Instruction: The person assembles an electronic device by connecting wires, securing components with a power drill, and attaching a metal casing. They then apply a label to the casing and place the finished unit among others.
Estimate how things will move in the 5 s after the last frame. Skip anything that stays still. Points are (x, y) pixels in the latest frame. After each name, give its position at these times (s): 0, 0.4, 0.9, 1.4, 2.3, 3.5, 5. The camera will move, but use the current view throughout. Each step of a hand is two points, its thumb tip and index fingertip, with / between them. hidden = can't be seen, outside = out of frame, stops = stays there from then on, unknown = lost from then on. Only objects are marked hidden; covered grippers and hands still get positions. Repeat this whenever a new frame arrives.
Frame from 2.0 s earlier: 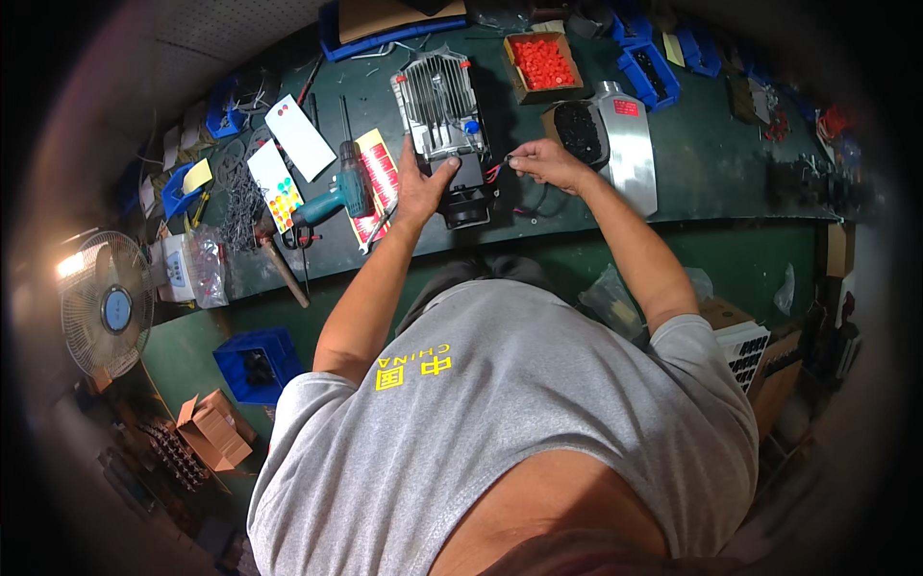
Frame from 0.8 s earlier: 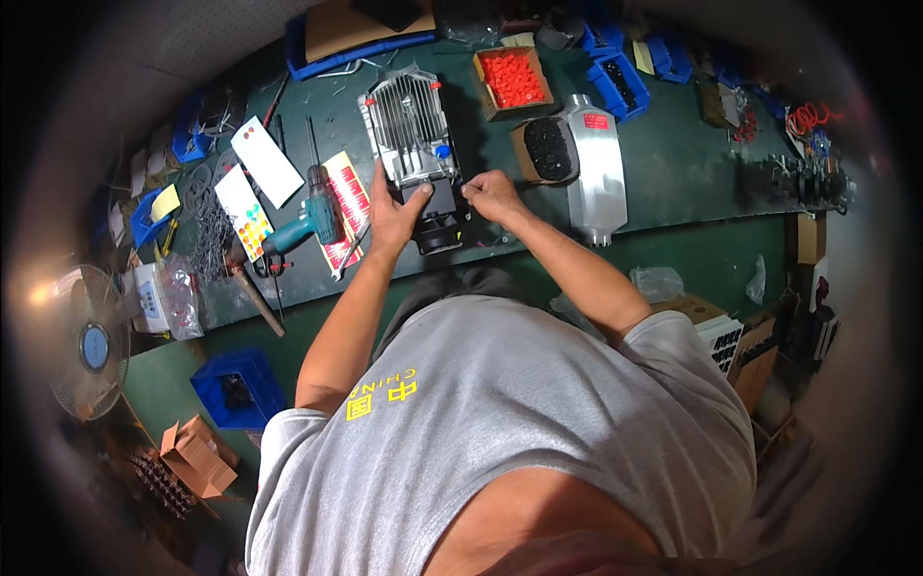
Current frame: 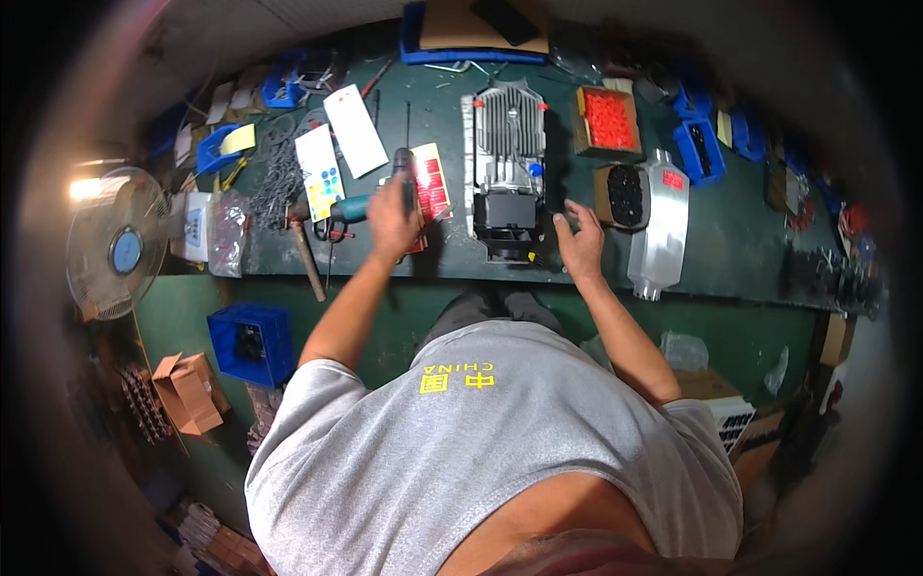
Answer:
teal cordless drill: (378, 202) (397, 197) (379, 256) (407, 282) (489, 150) (492, 150) (412, 185)
left hand: (409, 209)/(399, 175) (372, 211)/(380, 179) (391, 271)/(381, 246) (430, 303)/(424, 288) (497, 201)/(491, 166) (492, 201)/(473, 188) (402, 207)/(393, 175)
right hand: (556, 217)/(563, 203) (510, 246)/(510, 220) (501, 246)/(504, 218) (495, 249)/(500, 218) (496, 245)/(499, 222) (498, 249)/(502, 219) (546, 248)/(551, 230)

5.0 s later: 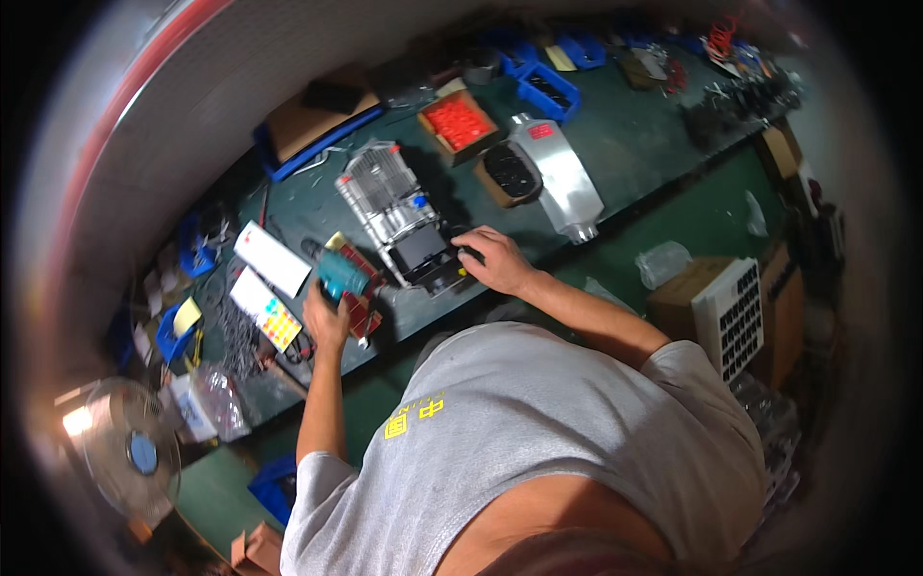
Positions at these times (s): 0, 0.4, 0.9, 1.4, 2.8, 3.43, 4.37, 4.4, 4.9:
teal cordless drill: (339, 275) (358, 291) stops
silver metal casing with red label: (560, 176) (560, 176) (553, 182) (556, 181) (471, 394) (471, 390) (479, 383) stops
left hand: (342, 297)/(320, 277) (356, 315)/(339, 297) (504, 297)/(502, 293) (576, 246)/(578, 249) (429, 464)/(439, 452) (428, 460)/(437, 448) (432, 449)/(439, 440) stops
right hand: (467, 258)/(463, 241) (573, 227)/(571, 219) (529, 120)/(524, 111) (520, 118)/(515, 117) (472, 264)/(474, 269) (459, 237)/(460, 232) (436, 224)/(451, 224) stops

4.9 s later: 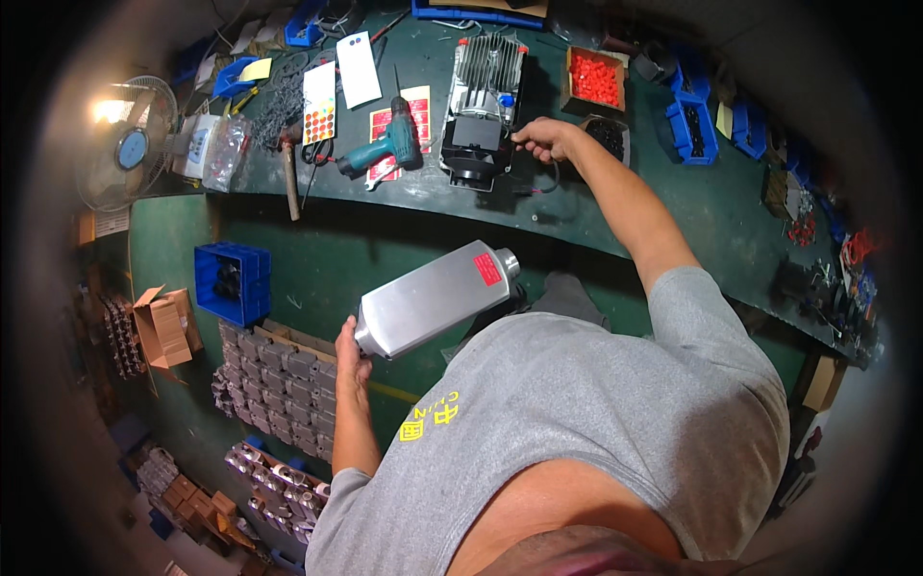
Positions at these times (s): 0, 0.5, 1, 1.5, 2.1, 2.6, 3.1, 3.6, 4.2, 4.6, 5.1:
silver metal casing with red label: (436, 300) (438, 298) (441, 303) (441, 302) (442, 303) (445, 299) (445, 293) (466, 251) (485, 100) (481, 88) (484, 89)
black cable with connector: (552, 176) (557, 170) (556, 170) (546, 179) (545, 180) (535, 182) (526, 176) (532, 160) hidden hidden hidden
left hand: (350, 317)/(363, 317) (353, 316)/(366, 317) (359, 317)/(370, 319) (359, 316)/(371, 317) (361, 315)/(372, 317) (363, 310)/(372, 313) (354, 307)/(367, 308) (363, 276)/(383, 273) (416, 204)/(434, 205) (444, 187)/(459, 198) (451, 188)/(461, 202)
right hand: (510, 138)/(518, 147) (508, 139)/(519, 146) (508, 138)/(519, 146) (510, 139)/(517, 148) (511, 137)/(518, 146) (509, 143)/(515, 151) (510, 140)/(516, 147) (571, 189)/(560, 182) (515, 12)/(501, 6) (484, 10)/(478, 11) (485, 21)/(481, 27)

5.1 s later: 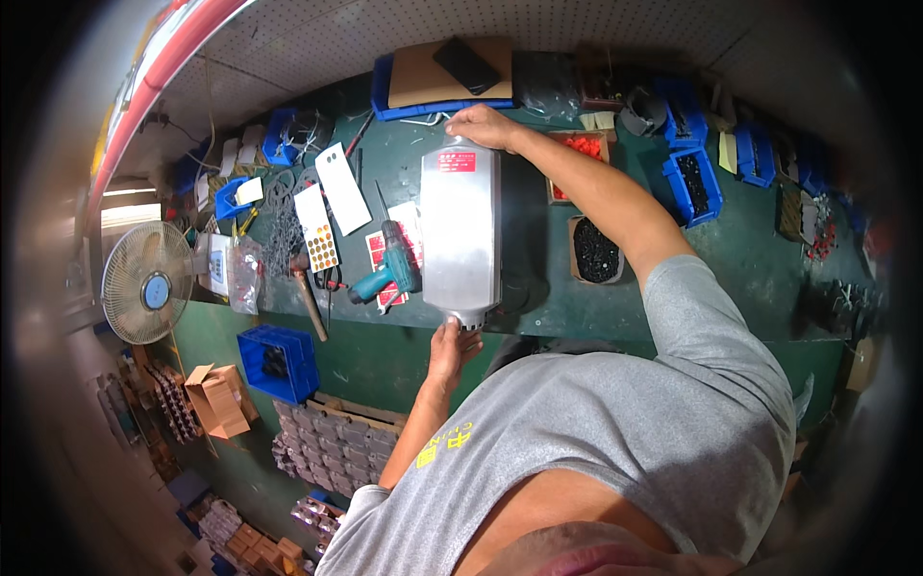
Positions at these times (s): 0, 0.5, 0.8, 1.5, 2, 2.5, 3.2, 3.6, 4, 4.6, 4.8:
teal cordless drill: (391, 266) (391, 266) (391, 266) (391, 266) (391, 266) (391, 266) (402, 265) (401, 261) (379, 256) (364, 328) (399, 346)
left hand: (452, 317)/(467, 321) (476, 323)/(463, 316) (479, 323)/(463, 315) (474, 322)/(461, 317) (473, 318)/(459, 313) (469, 337)/(437, 319) (395, 286)/(382, 258) (400, 278)/(388, 245) (381, 274)/(372, 249) (393, 331)/(388, 320) (423, 351)/(420, 343)
right hand: (447, 129)/(446, 131) (467, 124)/(467, 129) (465, 128)/(474, 139) (632, 201)/(630, 196) (698, 201)/(702, 195) (684, 200)/(687, 190) (660, 274)/(665, 260) (611, 327)/(615, 316) (602, 320)/(606, 312) (590, 252)/(593, 245) (594, 246)/(600, 245)

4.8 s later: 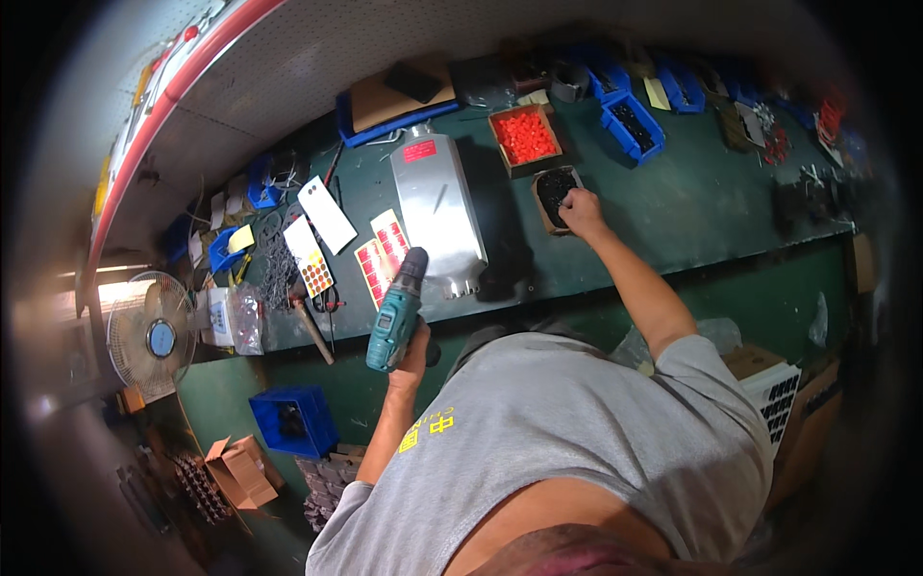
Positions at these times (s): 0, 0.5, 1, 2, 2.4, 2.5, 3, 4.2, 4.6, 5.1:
teal cordless drill: (398, 317) (408, 323) (367, 321) (324, 187) (357, 101) (362, 97) (370, 95) (410, 97) (397, 81) (365, 235)
left hand: (423, 323)/(419, 316) (432, 343)/(433, 325) (387, 340)/(394, 327) (343, 213)/(347, 211) (370, 128)/(361, 133) (373, 124)/(366, 127) (377, 124)/(372, 122) (405, 124)/(399, 122) (403, 114)/(394, 115) (387, 257)/(385, 247)
right hand: (561, 206)/(566, 204) (543, 218)/(545, 213) (496, 246)/(491, 235) (461, 148)/(455, 145) (456, 136)/(442, 133) (458, 139)/(442, 135) (460, 147)/(449, 142) (405, 216)/(406, 215) (410, 213)/(410, 212) (554, 211)/(551, 201)

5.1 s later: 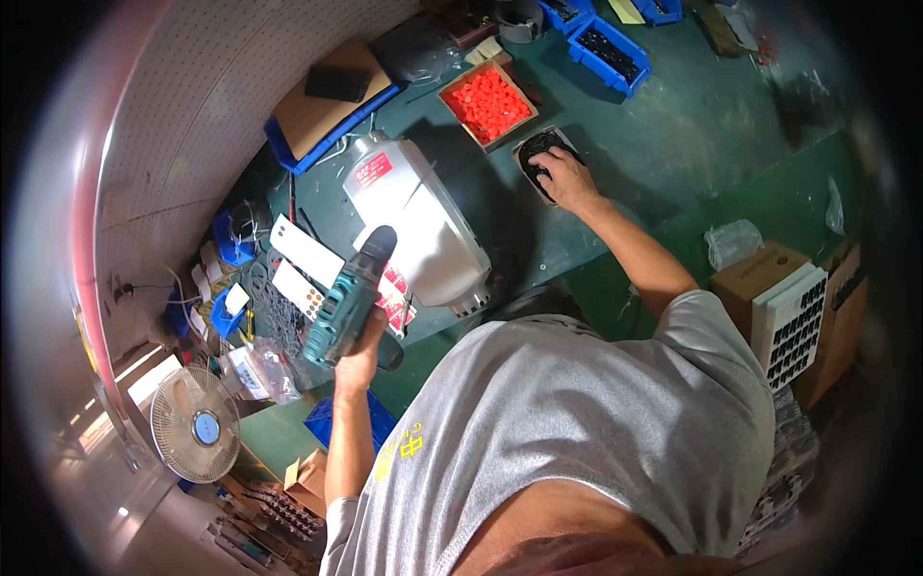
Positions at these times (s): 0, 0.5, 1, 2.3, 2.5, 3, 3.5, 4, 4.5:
teal cordless drill: (349, 302) (372, 359) (382, 396) (379, 408) (376, 401) (380, 383) (378, 330) (400, 316) (360, 352)
left hand: (381, 311)/(375, 297) (398, 371)/(391, 358) (407, 409)/(402, 396) (401, 420)/(394, 408) (398, 411)/(391, 398) (400, 394)/(393, 380) (374, 360)/(376, 338) (383, 349)/(384, 331) (374, 388)/(372, 354)
right hand: (545, 175)/(539, 163) (554, 156)/(556, 148) (491, 300)/(488, 295) (455, 312)/(455, 312) (440, 301)/(436, 302) (469, 302)/(481, 295) (468, 284)/(479, 280) (467, 286)/(480, 281) (463, 299)/(481, 283)

